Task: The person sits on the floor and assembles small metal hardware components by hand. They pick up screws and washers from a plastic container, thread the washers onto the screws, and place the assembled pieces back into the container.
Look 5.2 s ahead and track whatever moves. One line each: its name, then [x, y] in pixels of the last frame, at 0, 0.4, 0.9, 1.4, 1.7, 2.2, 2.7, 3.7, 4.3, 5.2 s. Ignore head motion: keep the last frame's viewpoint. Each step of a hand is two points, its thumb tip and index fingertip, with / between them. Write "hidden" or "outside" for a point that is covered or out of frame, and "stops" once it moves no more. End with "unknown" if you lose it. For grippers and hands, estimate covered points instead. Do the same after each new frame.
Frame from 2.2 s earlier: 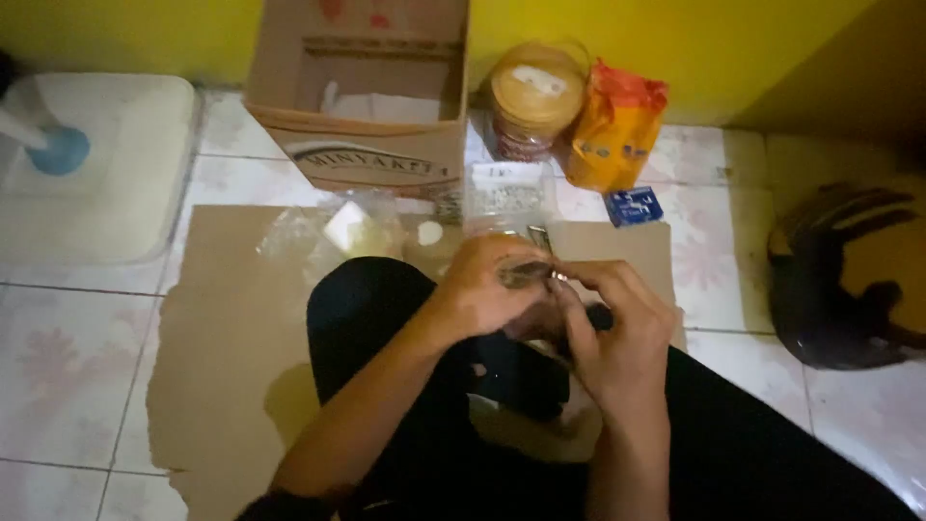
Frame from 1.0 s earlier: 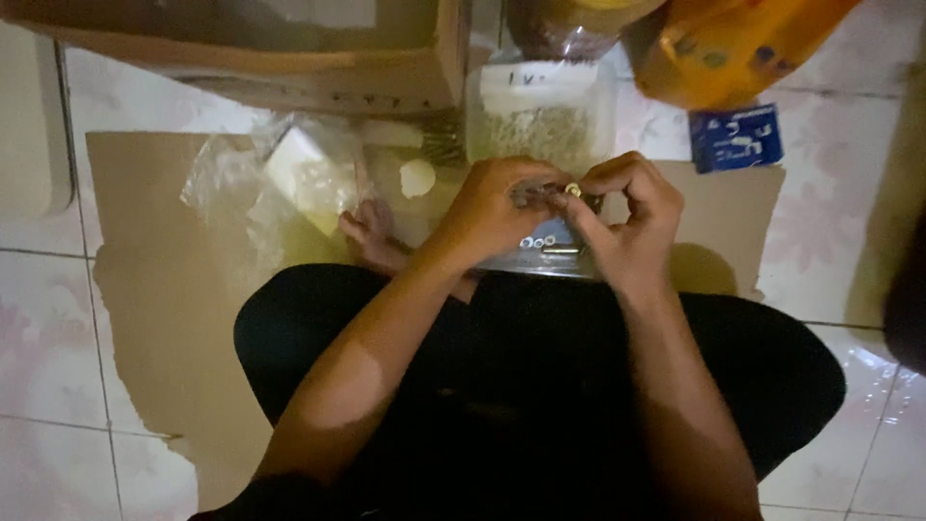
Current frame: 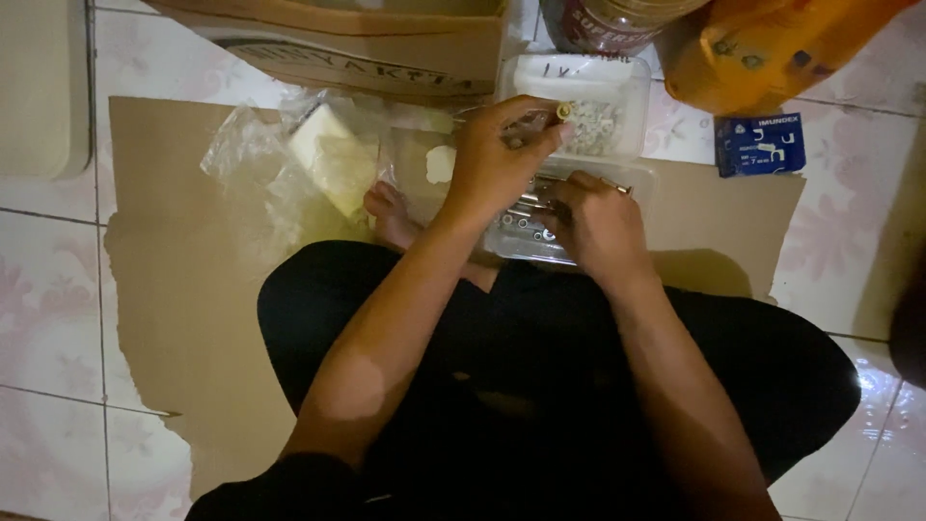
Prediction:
bunch of metal screws: [522, 132] [527, 138] [526, 137] [532, 139] [532, 141] [558, 161] [571, 177] [574, 181] [562, 170] [553, 170]
metal screw with washer: [564, 111] [569, 119] [563, 119] [570, 121] [570, 122] [599, 152] [616, 174] [628, 180] [608, 156] [594, 167]
left hand: [569, 129]/[564, 117] [570, 143]/[569, 119] [566, 145]/[562, 126] [574, 146]/[566, 124] [577, 148]/[567, 130] [590, 169]/[593, 148] [606, 186]/[608, 163] [598, 192]/[605, 169] [595, 180]/[595, 158] [583, 179]/[584, 157]
right hand: [543, 219]/[546, 195] [558, 223]/[555, 198] [573, 209]/[563, 196] [540, 208]/[542, 197] [539, 205]/[537, 201] [607, 175]/[626, 161] [600, 179]/[631, 171] [598, 174]/[646, 174] [604, 169]/[622, 152] [593, 175]/[605, 169]

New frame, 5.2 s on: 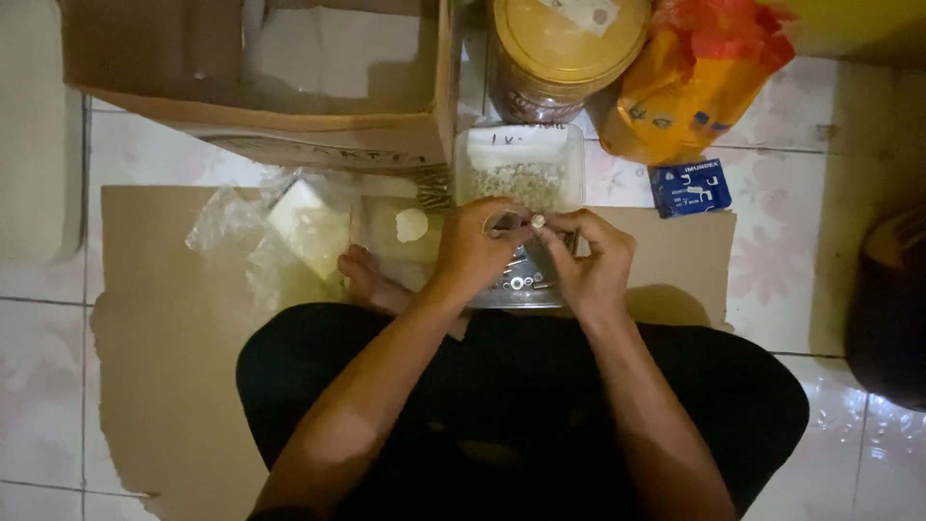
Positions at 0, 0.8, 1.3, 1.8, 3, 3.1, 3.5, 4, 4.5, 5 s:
bunch of metal screws: [505, 226] [509, 232] [505, 227] [523, 225] [523, 227] [520, 226] [521, 242] [509, 234] [494, 211] [500, 223]
metal screw with washer: [538, 221] [545, 225] [541, 224] [564, 221] hidden hidden hidden hidden hidden hidden
left hand: [531, 232]/[531, 213] [524, 239]/[530, 230] [525, 226]/[529, 218] [531, 233]/[532, 219] [553, 239]/[553, 224] [544, 229]/[549, 230] [545, 220]/[543, 213] [521, 205]/[519, 206] [528, 207]/[503, 203] [506, 187]/[494, 189]
right hand: [537, 228]/[545, 223] [539, 227]/[548, 222] [526, 232]/[535, 208] [569, 213]/[577, 208] [567, 210]/[603, 203] [568, 210]/[603, 206] [566, 207]/[569, 208] [565, 204]/[559, 214] [558, 269]/[553, 271] [565, 282]/[553, 282]

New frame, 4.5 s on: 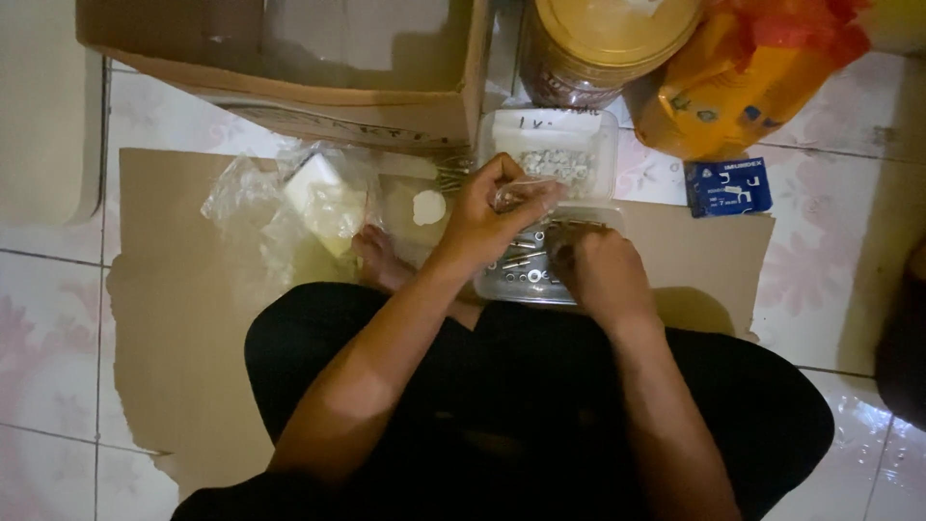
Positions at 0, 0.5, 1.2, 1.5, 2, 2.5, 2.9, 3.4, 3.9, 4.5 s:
bunch of metal screws: [518, 200] [523, 213] [512, 202] [508, 195] [504, 194] [517, 206] [524, 210] [528, 214] [534, 218] [520, 206]
long metal screw: hidden hidden [556, 214] [549, 207] [546, 202] [548, 218] [549, 207] [550, 209] [548, 211] [540, 195]
left hand: [554, 198]/[528, 192] [533, 175]/[519, 175] [551, 203]/[550, 186] [545, 197]/[542, 181] [541, 192]/[534, 173] [546, 210]/[554, 189] [547, 214]/[559, 199] [547, 221]/[555, 207] [546, 223]/[555, 210] [543, 204]/[551, 194]
right hand: [579, 263]/[573, 265] [585, 278]/[572, 276] [578, 226]/[586, 221] [592, 255]/[567, 227] [581, 255]/[566, 235] [594, 243]/[590, 233] [590, 239]/[592, 230] [565, 240]/[560, 223] [563, 261]/[565, 239] [544, 256]/[540, 233]

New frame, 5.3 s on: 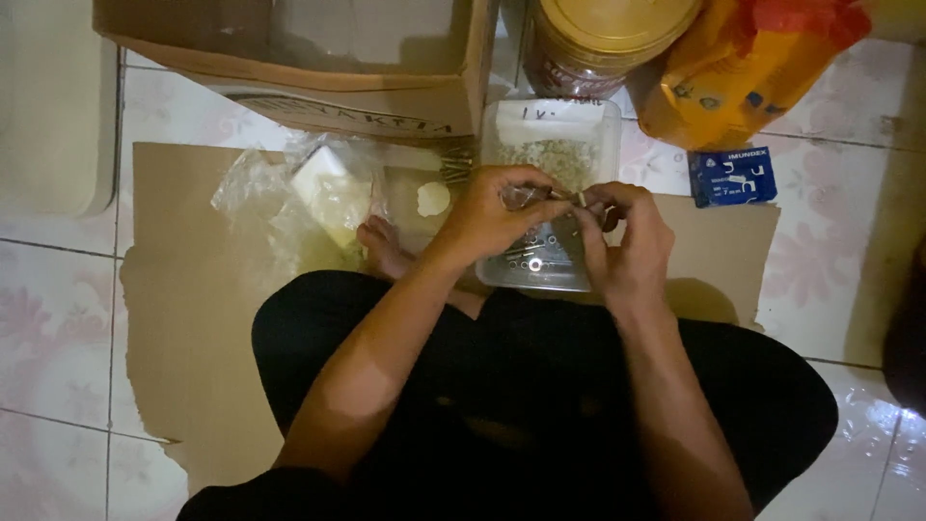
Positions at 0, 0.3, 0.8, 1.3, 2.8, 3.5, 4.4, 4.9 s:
long metal screw: [561, 195] [565, 199] [565, 196] [560, 193] [550, 179] [564, 204] [551, 171] [567, 189]
left hand: [562, 207]/[561, 190] [567, 212]/[566, 191] [568, 216]/[566, 195] [559, 195]/[554, 171] [552, 198]/[545, 177] [563, 223]/[566, 202] [554, 192]/[547, 171] [562, 202]/[562, 181]
right hand: [582, 206]/[597, 192] [584, 208]/[618, 187] [601, 200]/[607, 181] [560, 225]/[582, 190] [560, 242]/[541, 235] [579, 206]/[574, 207] [564, 224]/[564, 208] [577, 204]/[590, 176]

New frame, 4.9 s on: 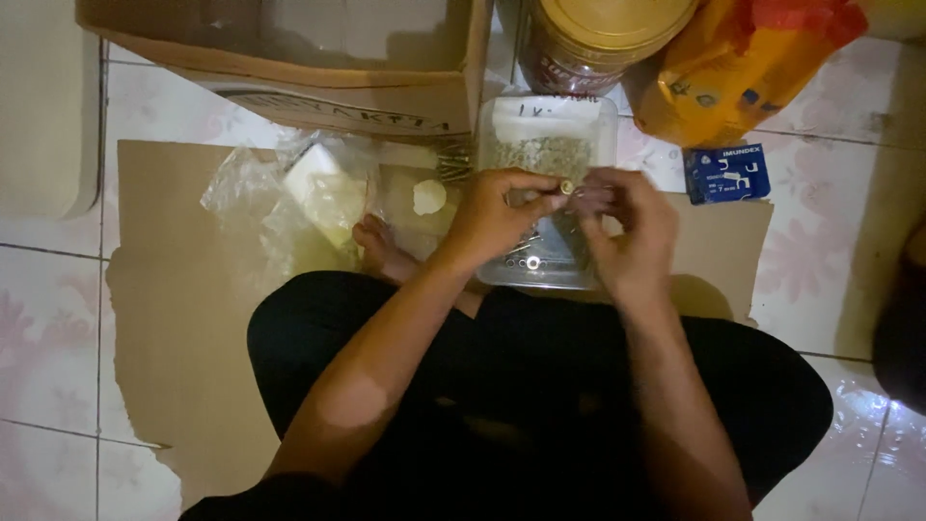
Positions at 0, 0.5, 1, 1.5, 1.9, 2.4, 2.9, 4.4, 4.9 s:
bunch of metal screws: [521, 197] [526, 207] [527, 208] [527, 208] [526, 207] [530, 209] [525, 210] [554, 214] [553, 214]
long metal screw: [566, 187] [575, 198] [571, 198] [577, 203] [578, 192] [579, 199] [567, 201] hidden hidden
left hand: [560, 201]/[560, 179] [561, 212]/[570, 190] [564, 213]/[572, 192] [556, 214]/[568, 195] [564, 210]/[564, 189] [560, 214]/[566, 195] [555, 214]/[563, 194] [583, 261]/[579, 177] [577, 232]/[576, 203]
right hand: [577, 202]/[589, 174] [573, 206]/[590, 173] [577, 199]/[577, 186] [561, 212]/[593, 172] [570, 201]/[593, 165] [573, 210]/[595, 191] [568, 208]/[573, 200] [583, 214]/[575, 215] [649, 189]/[649, 162]

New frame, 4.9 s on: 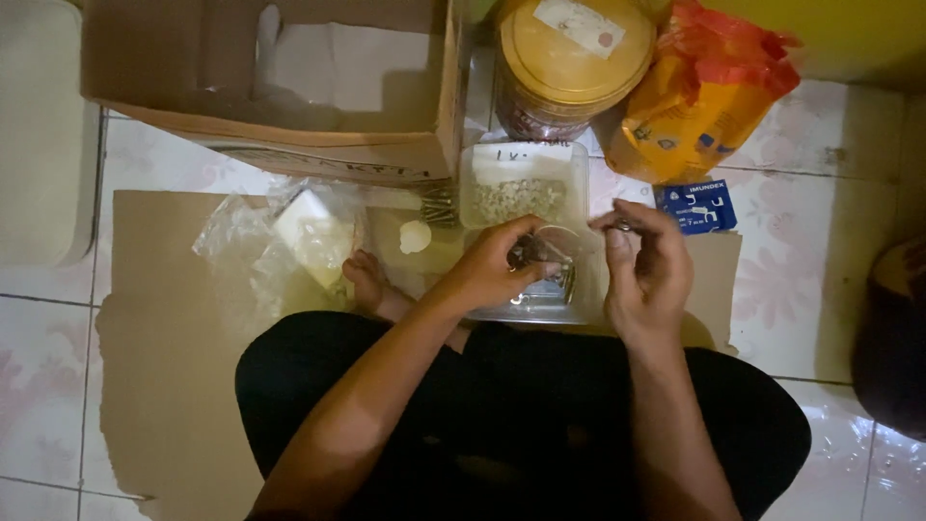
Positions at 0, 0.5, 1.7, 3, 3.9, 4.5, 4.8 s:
bunch of metal screws: [532, 252] [534, 250] [516, 226] [496, 229] [504, 237] [508, 242] [511, 244]
silver metal screw: hidden hidden hidden hidden [570, 241] [593, 237] [571, 240]
left hand: [555, 268]/[553, 240] [553, 270]/[554, 236] [523, 206]/[531, 209] [494, 203]/[504, 218] [548, 235]/[546, 221] [547, 244]/[548, 230] [552, 249]/[553, 236]
right hand: [617, 229]/[615, 204] [573, 241]/[559, 232] [579, 264]/[571, 245] [550, 260]/[545, 247] [589, 228]/[609, 215] [573, 237]/[605, 209] [563, 248]/[582, 237]

